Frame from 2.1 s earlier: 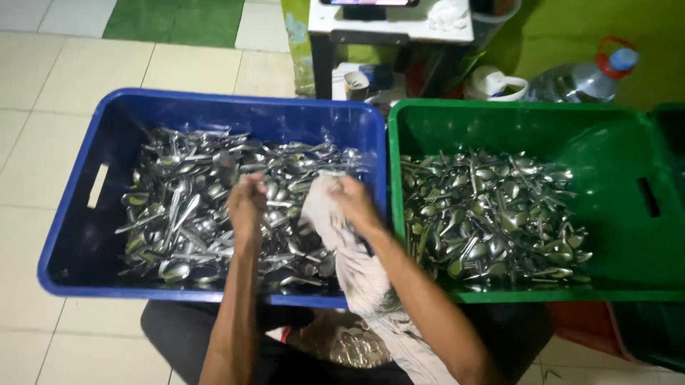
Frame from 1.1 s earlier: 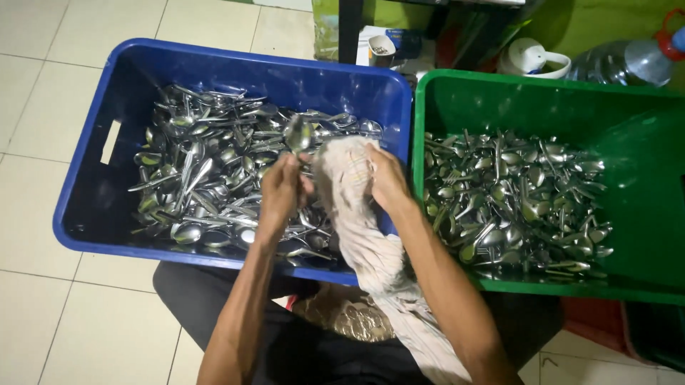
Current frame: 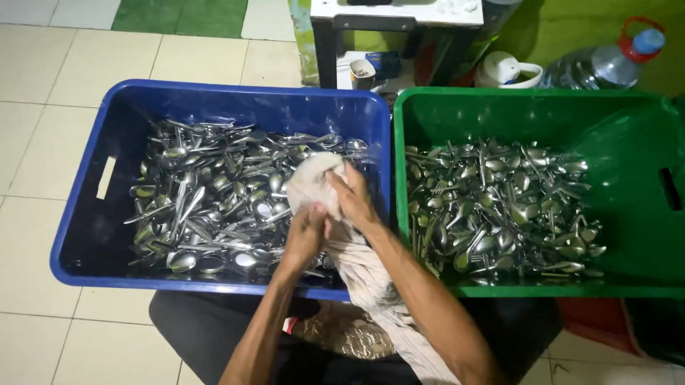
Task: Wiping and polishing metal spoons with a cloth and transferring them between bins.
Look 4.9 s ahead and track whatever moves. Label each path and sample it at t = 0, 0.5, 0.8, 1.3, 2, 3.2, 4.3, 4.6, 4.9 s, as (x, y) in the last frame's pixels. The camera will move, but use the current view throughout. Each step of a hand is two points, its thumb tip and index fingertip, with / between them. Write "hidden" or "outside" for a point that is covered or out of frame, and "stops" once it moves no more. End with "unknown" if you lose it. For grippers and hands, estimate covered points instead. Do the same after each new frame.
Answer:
white striped cloth: (362, 269) (365, 267) (361, 269) (364, 270) (363, 273) (371, 288) (375, 289) (369, 281) (361, 268)
metal spoon: (307, 195) (297, 190) (329, 202) (336, 217) (268, 191) (307, 200) (320, 221) hidden hidden
left hand: (320, 207)/(335, 221) (298, 208)/(310, 212) (325, 219)/(335, 224) (310, 202)/(316, 202) (249, 173)/(270, 175) (309, 211)/(323, 221) (316, 193)/(312, 189) (208, 166)/(209, 167) (221, 156)/(209, 146)
right hand: (313, 170)/(324, 157) (346, 168)/(343, 177) (341, 165)/(339, 180) (320, 178)/(328, 186) (309, 199)/(304, 192) (309, 196)/(310, 187) (330, 210)/(329, 203) (312, 198)/(324, 200) (321, 193)/(324, 184)

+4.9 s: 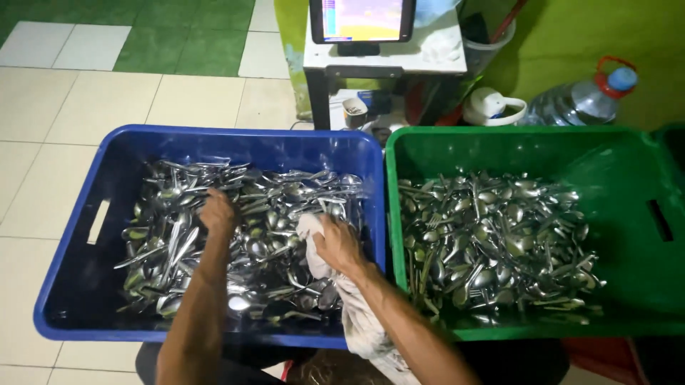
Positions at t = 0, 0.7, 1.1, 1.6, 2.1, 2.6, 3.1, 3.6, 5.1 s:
white striped cloth: (359, 310) (365, 311) (368, 320) (370, 321) (366, 324) (367, 321) (373, 338) (363, 319) (365, 326)
metal spoon: hidden (283, 216) (297, 224) (302, 234) (298, 236) (307, 228) (298, 222) (271, 205) (276, 236)
left hand: (219, 197)/(207, 188) (274, 253)/(285, 254) (284, 249)/(295, 257) (290, 251)/(299, 259) (289, 252)/(295, 256) (290, 253)/(294, 259) (287, 253)/(291, 254) (276, 240)/(286, 238) (241, 201)/(259, 198)
right hand: (316, 234)/(319, 224) (341, 206)/(344, 198) (316, 208)/(318, 198) (313, 216)/(312, 210) (308, 218)/(299, 211) (320, 203)/(317, 198) (290, 248)/(280, 240) (322, 212)/(313, 204) (289, 249)/(289, 261)

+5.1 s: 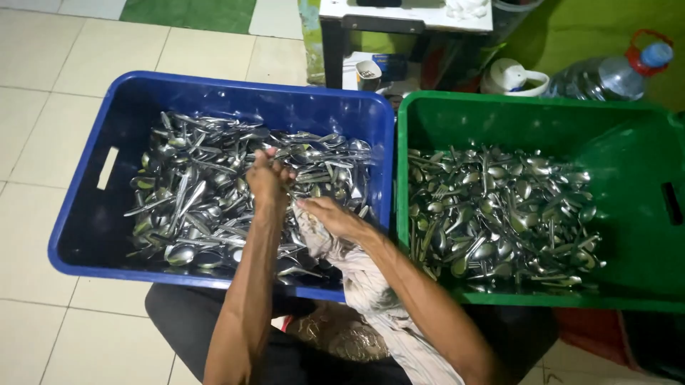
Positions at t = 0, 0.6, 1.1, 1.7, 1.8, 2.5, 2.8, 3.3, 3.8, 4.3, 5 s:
metal spoon: (287, 190) (371, 120) (296, 147) (289, 156) (304, 164) (317, 172) (319, 181) (309, 184) (324, 187) (301, 183) (256, 158)
left hand: (253, 151)/(271, 150) (349, 190)/(363, 197) (314, 169)/(319, 164) (283, 174)/(300, 180) (295, 184)/(311, 190) (310, 205)/(315, 198) (313, 205)/(308, 191) (298, 175)/(283, 169) (319, 170)/(331, 169) (297, 165)/(313, 168) (282, 171)/(295, 163)
right hand: (299, 204)/(298, 216) (361, 163)/(357, 163) (324, 187)/(323, 188) (339, 175)/(340, 153) (336, 170)/(346, 146) (318, 184)/(318, 179) (358, 163)/(357, 151) (316, 182)/(322, 202) (319, 194)/(323, 210) (304, 208)/(304, 188) (308, 194)/(300, 197)

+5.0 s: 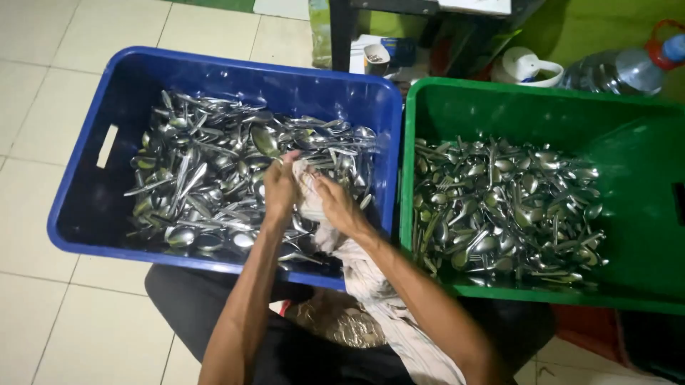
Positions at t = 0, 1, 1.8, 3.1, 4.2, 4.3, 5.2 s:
white striped cloth: (369, 278) (377, 270) (373, 281) (378, 271) (376, 267) (380, 270) (379, 262)
metal spoon: (269, 147) (304, 187) hidden hidden hidden hidden hidden
left hand: (295, 160)/(308, 152) (300, 205)/(311, 206) (226, 153)/(217, 162) (244, 147)/(250, 154) (311, 189)/(326, 206) (311, 189)/(325, 197) (306, 190)/(318, 197)
right hand: (319, 185)/(310, 187) (376, 162)/(369, 156) (334, 198)/(335, 187) (343, 179)/(347, 180) (359, 150)/(356, 141) (361, 154)/(359, 143) (367, 146)/(365, 145)

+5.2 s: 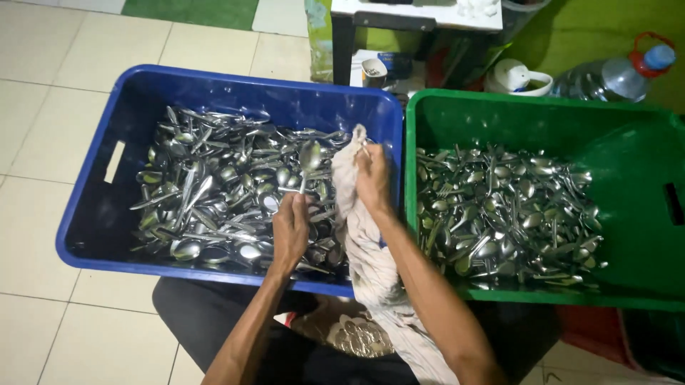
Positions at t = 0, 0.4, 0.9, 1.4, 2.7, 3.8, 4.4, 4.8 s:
white striped cloth: (372, 267) (362, 272) (363, 274) (363, 286) (363, 289) (370, 284) (376, 286) (375, 290)
metal spoon: (308, 166) (324, 155) (334, 145) (311, 188) (280, 181) (319, 196) (317, 197) (325, 175)
left hand: (299, 197)/(311, 204) (315, 193)/(325, 199) (315, 182)/(314, 177) (298, 167)/(293, 162) (290, 166)/(313, 189) (306, 202)/(320, 211) (312, 207)/(321, 219) (319, 202)/(324, 207)
right hand: (358, 153)/(356, 152) (328, 168)/(327, 170) (336, 160)/(334, 170) (311, 191)/(311, 198) (297, 216)/(298, 222) (327, 180)/(328, 173) (323, 189)/(325, 184) (332, 184)/(323, 172)

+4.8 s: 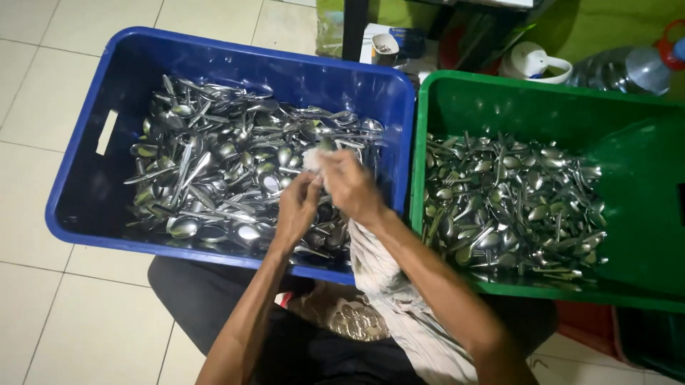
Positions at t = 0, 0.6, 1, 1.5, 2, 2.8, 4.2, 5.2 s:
white striped cloth: (375, 271) (374, 262) (371, 256) (365, 262) (366, 260) (363, 266) (366, 264) (376, 264)
metal spoon: (324, 152) (317, 159) (325, 158) (312, 147) (290, 155) (288, 158) (249, 146) (324, 154)
left hand: (318, 180)/(323, 185) (309, 177)/(317, 183) (317, 178)/(325, 183) (306, 158)/(297, 156) (286, 141)/(302, 148) (272, 133)/(284, 139) (263, 151)/(282, 148) (321, 171)/(329, 174)
right hand: (331, 161)/(322, 148) (347, 146)/(344, 139) (359, 136)/(355, 130) (314, 163)/(317, 174) (315, 166)/(303, 172) (306, 180)/(307, 191) (332, 170)/(326, 155) (358, 140)/(353, 134)

